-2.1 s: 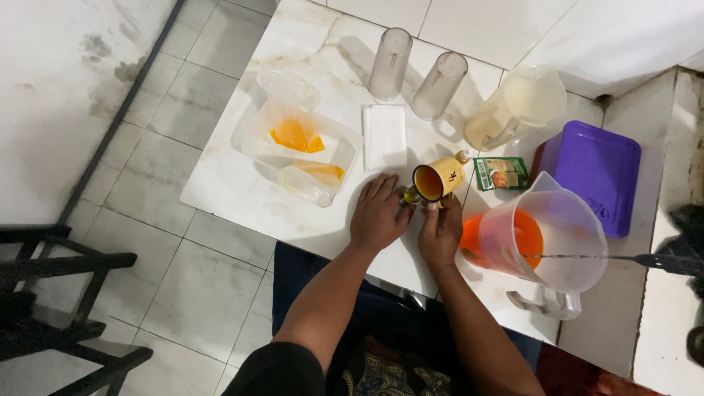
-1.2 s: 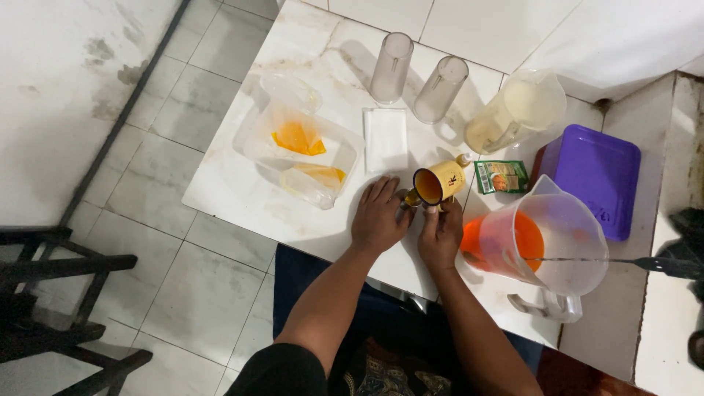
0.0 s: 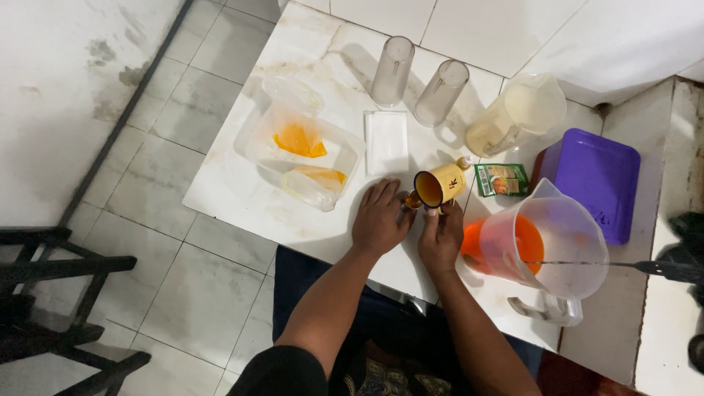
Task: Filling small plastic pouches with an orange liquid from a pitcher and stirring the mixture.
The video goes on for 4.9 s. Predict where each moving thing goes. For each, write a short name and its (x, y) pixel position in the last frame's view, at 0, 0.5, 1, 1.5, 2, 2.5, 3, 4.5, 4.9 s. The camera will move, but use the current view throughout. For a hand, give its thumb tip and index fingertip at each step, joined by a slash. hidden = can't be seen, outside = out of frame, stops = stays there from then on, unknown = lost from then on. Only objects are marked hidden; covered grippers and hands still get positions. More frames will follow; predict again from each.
small clear pouch with orange liquid: (313, 186) (313, 186) (313, 186) (313, 186) (313, 186) (313, 186) (308, 169) (384, 260) (385, 256)
left hand: (411, 213)/(404, 194) (410, 212)/(405, 194) (412, 212)/(404, 196) (408, 213)/(402, 195) (395, 237)/(386, 216) (274, 217)/(264, 209) (286, 154)/(286, 160) (380, 251)/(381, 252) (365, 256)/(379, 254)
right hand: (438, 210)/(440, 210) (437, 209)/(441, 209) (443, 207)/(440, 210) (445, 210)/(433, 218) (431, 230)/(445, 214) (368, 264)/(389, 236) (328, 158)/(335, 167) (393, 257)/(397, 258) (410, 259)/(415, 229)

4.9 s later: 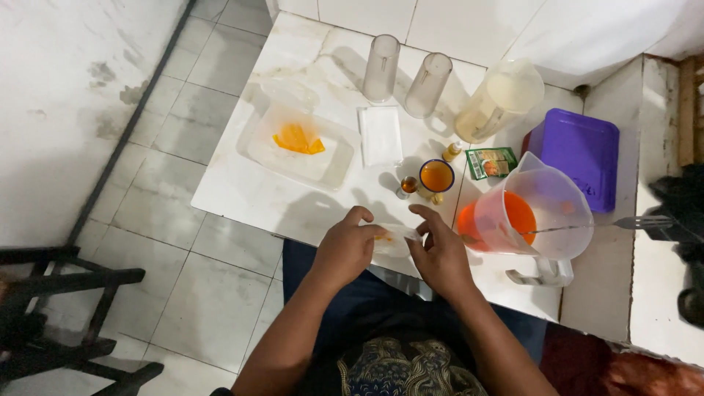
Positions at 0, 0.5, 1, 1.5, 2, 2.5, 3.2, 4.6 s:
small clear pouch with orange liquid: (388, 238) (387, 235) (387, 236) (389, 229) (388, 226) (386, 222) (392, 222) (396, 230)
left hand: (369, 237)/(383, 235) (372, 232)/(383, 222) (373, 240)/(382, 229) (374, 230)/(379, 211) (378, 233)/(378, 209) (374, 229)/(377, 202) (382, 228)/(387, 200) (386, 223)/(394, 194)
right hand: (412, 237)/(414, 208) (405, 247)/(399, 243) (399, 246)/(400, 241) (429, 209)/(431, 198) (411, 201)/(419, 189) (443, 180)/(414, 173) (461, 184)/(419, 177) (415, 219)/(400, 182)

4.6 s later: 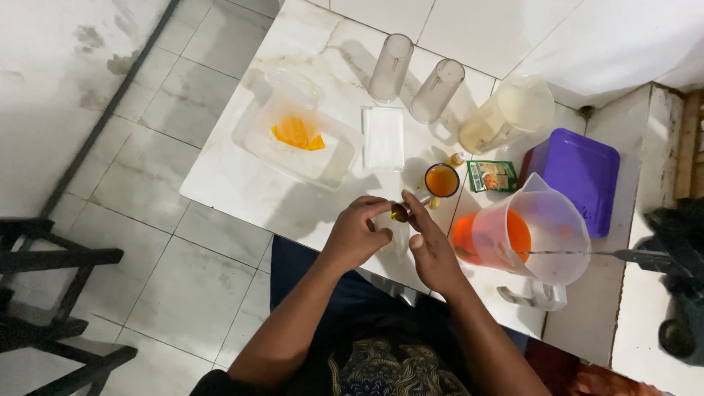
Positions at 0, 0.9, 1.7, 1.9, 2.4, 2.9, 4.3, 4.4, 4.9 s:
small steel jigger: (406, 209) (398, 211) (404, 191) stops
small clear pouch with orange liquid: (394, 239) (382, 238) (369, 234) (371, 236) (376, 238) (347, 176) (332, 170) (331, 171) (328, 176)
left hand: (385, 232)/(395, 203) (370, 232)/(377, 203) (352, 239)/(353, 222) (356, 244)/(350, 212) (367, 250)/(370, 233) (321, 170)/(321, 157) (308, 166)/(309, 166) (308, 172)/(305, 169) (314, 175)/(305, 164)
right hand: (418, 235)/(404, 192) (358, 279)/(381, 211) (424, 187)/(409, 179) (417, 196)/(419, 178) (378, 251)/(381, 233) (382, 171)/(387, 168) (342, 186)/(354, 187) (341, 185)/(350, 187) (339, 180)/(348, 176)

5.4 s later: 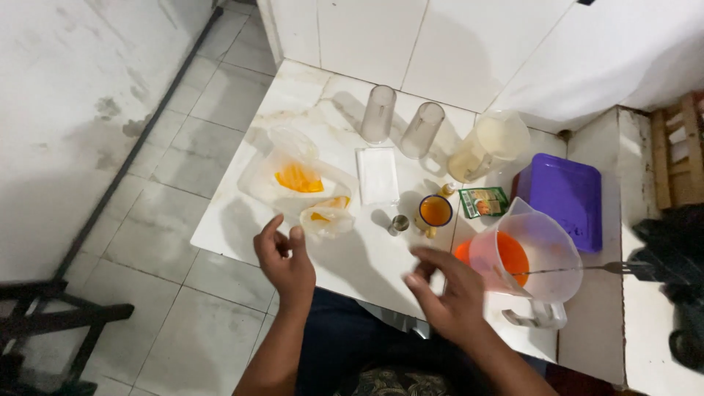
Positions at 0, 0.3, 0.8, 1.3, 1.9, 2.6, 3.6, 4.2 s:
long twisted bar spoon with fork end: (577, 268) (577, 268) (558, 280) (538, 280) (538, 293) (545, 284) (543, 291) (539, 276)
large clear plastic pitcher of orange liquid: (521, 256) (521, 256) (520, 265) (511, 275) (516, 277) (520, 281) (507, 276) (506, 282)
left hand: (296, 229)/(281, 217) (494, 309)/(484, 256) (515, 309)/(496, 277) (504, 321)/(484, 284) (505, 316)/(475, 289) (507, 327)/(500, 263) (476, 323)/(468, 247) (479, 324)/(462, 251)
right hand: (407, 274)/(415, 250) (698, 311)/outside (586, 260)/(570, 270) (554, 267)/(539, 276) (549, 278)/(538, 289) (554, 270)/(547, 273) (559, 273)/(549, 285) (556, 264)/(545, 275)

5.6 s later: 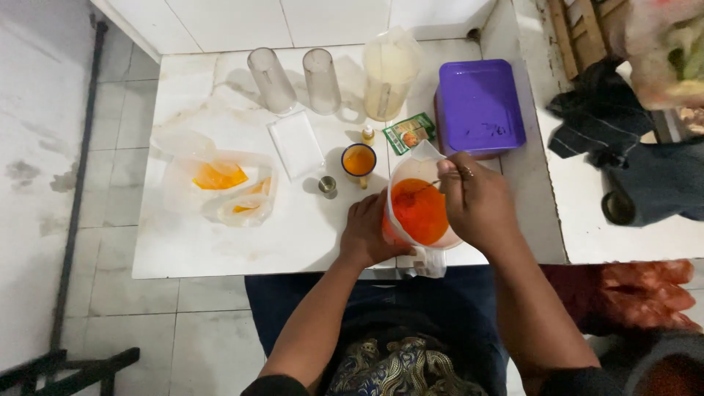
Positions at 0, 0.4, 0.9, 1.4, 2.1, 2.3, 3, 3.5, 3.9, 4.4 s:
long twisted bar spoon with fork end: (437, 181) (442, 184) (433, 194) (438, 192) (472, 197) (511, 185) (471, 186) (477, 186) (502, 186) (455, 179)
right hand: (444, 164)/(442, 176) (449, 168)/(449, 175) (445, 173)/(439, 192) (449, 178)/(440, 191) (502, 191)/(487, 192) (557, 177)/(538, 176) (484, 184)/(481, 179) (498, 182)/(491, 174) (543, 176)/(527, 171) (464, 174)/(459, 165)

